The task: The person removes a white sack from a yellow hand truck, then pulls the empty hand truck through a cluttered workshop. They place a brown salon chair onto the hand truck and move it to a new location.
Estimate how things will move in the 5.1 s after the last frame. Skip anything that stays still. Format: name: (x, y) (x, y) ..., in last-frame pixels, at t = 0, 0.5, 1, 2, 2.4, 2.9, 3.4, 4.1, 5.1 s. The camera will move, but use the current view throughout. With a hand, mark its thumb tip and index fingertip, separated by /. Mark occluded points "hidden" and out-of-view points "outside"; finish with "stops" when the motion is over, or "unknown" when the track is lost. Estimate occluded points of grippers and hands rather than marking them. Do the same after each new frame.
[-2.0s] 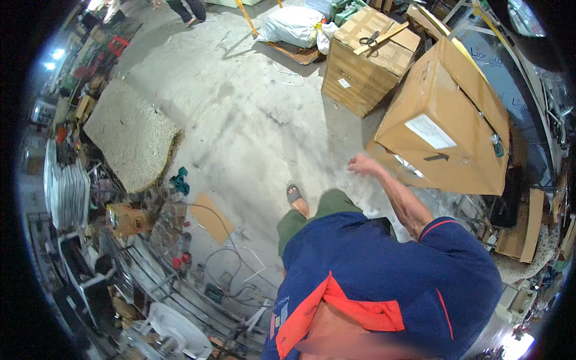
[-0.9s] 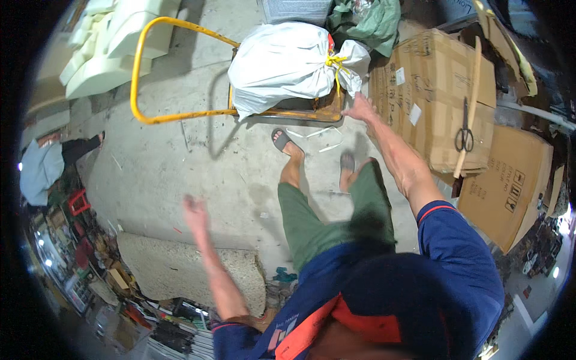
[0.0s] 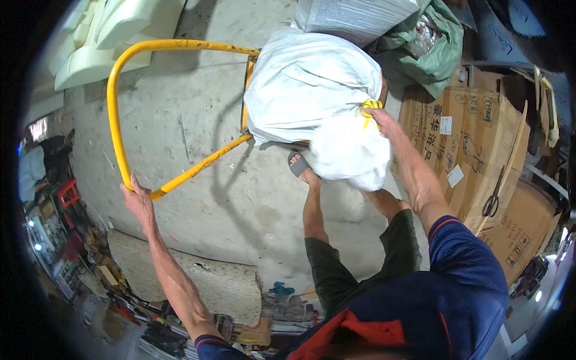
white sack tied with yellow strap: (315, 94) (305, 102) (275, 101) (369, 183) (410, 146) (404, 121) (410, 119) stops
yellow hand truck: (247, 103) (242, 106) (235, 102) (261, 91) (266, 92) (267, 95) (270, 90) (267, 107) (274, 128)
left hand: (132, 174)/(135, 184) (141, 175)/(142, 186) (127, 151)/(126, 163) (119, 155)/(120, 162) (113, 160)/(115, 168) (108, 168)/(110, 175) (119, 165)/(120, 168) (154, 215)/(160, 217) (125, 91)/(124, 88)
right hand: (364, 113)/(361, 112) (322, 144)/(324, 144) (274, 139)/(278, 137) (410, 251)/(411, 236) (458, 161)/(463, 155) (445, 104)/(442, 95) (379, 182)/(389, 161) (166, 255)/(178, 231) (117, 171)/(122, 169)

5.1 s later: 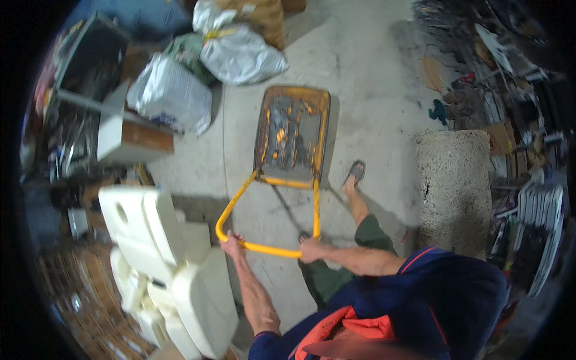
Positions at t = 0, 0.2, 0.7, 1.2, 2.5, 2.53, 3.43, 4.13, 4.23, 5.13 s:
yellow hand truck: (290, 146) (304, 141) (346, 91) (373, 32) outside outside outside outside outside outside
left hand: (229, 231)/(227, 233) (209, 183)/(208, 186) (273, 120)/(271, 120) (348, 49)/(342, 53) outside outside outside outside outside outside
right hand: (306, 256)/(307, 252) (274, 242)/(275, 241) (352, 161)/(352, 160) (397, 75)/(399, 75) outside outside outside outside outside outside

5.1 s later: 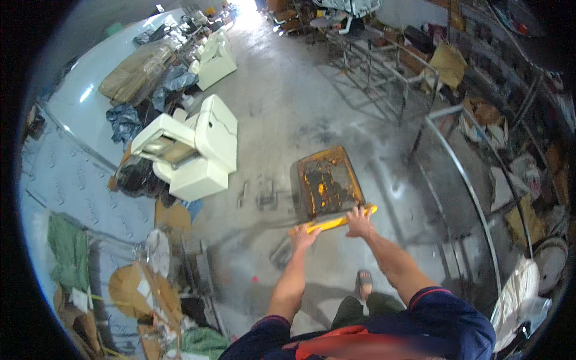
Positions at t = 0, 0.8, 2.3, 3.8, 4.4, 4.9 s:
yellow hand truck: (329, 189) (287, 79) (261, 35) (247, 23) (242, 21) (240, 20)
left hand: (321, 231)/(307, 228) (285, 93)/(278, 97) (262, 37)/(259, 41) (247, 25)/(245, 27) (242, 24)/(240, 25) (240, 22)/(238, 23)
right hand: (348, 237)/(350, 216) (300, 93)/(301, 85) (270, 38)/(271, 35) (252, 25)/(253, 23) (247, 22)/(247, 21) (244, 20)/(244, 18)

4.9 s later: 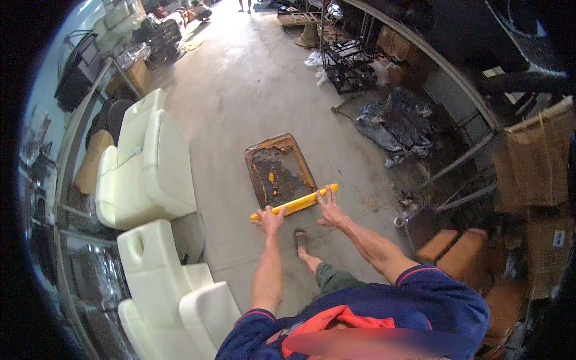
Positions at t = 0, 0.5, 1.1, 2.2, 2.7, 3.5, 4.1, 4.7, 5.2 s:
yellow hand truck: (282, 177) (249, 103) (233, 56) (221, 23) (222, 16) (237, 5) (241, 2) stops
left hand: (285, 211)/(271, 210) (246, 118)/(234, 122) (227, 66)/(220, 71) (207, 30)/(204, 31) (219, 20)/(215, 20) (233, 7)/(230, 9) (236, 2)/(234, 5) stops
right hand: (320, 221)/(320, 191) outside outside (221, 31)/(222, 32) (227, 21)/(227, 22) (251, 4)/(251, 5) (269, 4)/(271, 5) outside outside

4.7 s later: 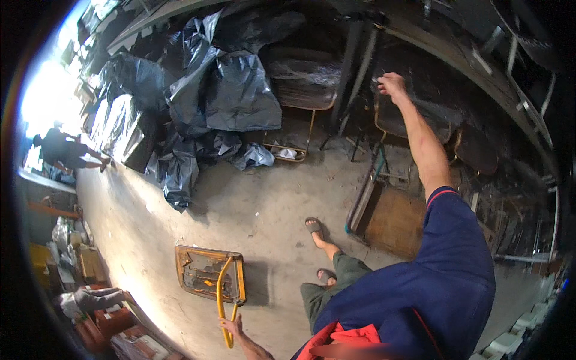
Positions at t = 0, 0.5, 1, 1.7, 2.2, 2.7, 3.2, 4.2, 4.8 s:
yellow hand truck: (212, 276) (212, 272) (212, 275) (214, 273) (216, 271) (220, 273) (215, 289) stops
black tripod: (356, 76) (356, 76) (356, 76) (326, 118) (191, 164) (93, 174) (70, 188) (57, 193) (57, 203)
left hand: (242, 315)/(217, 319) (242, 309)/(220, 314) (242, 306)/(220, 316) (233, 319)/(246, 326) (231, 316)/(238, 317) (245, 322)/(252, 324) (219, 320)/(228, 326) (118, 252)/(124, 253) (95, 251)/(98, 252)
right hand: (379, 79)/(383, 76) (380, 47)/(386, 51) (376, 60)/(386, 67) (323, 66)/(337, 73) (114, 105)/(131, 101) (36, 148)/(40, 140) (31, 182)/(34, 177) (37, 190)/(39, 187) (42, 202)/(43, 199)

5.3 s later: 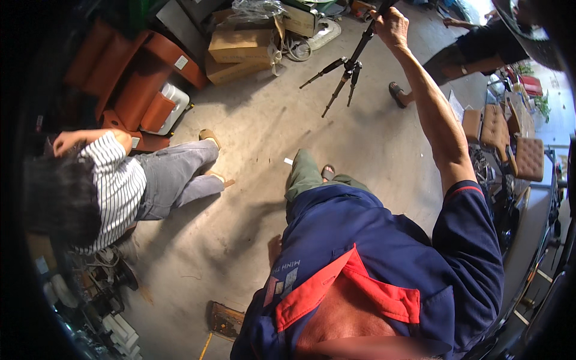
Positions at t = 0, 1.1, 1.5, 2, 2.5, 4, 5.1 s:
black tripod: (353, 61) (318, 1) outside outside outside outside hidden
left hand: (275, 231)/(278, 230) (263, 123)/(264, 129) (251, 112)/(254, 119) (254, 120)/(254, 126) (251, 111)/(250, 120) (316, 58)/(312, 62) (324, 262)/(324, 261)
right hand: (372, 11)/(381, 16) outside outside outside outside (350, 246)/(348, 246) (223, 207)/(224, 205)

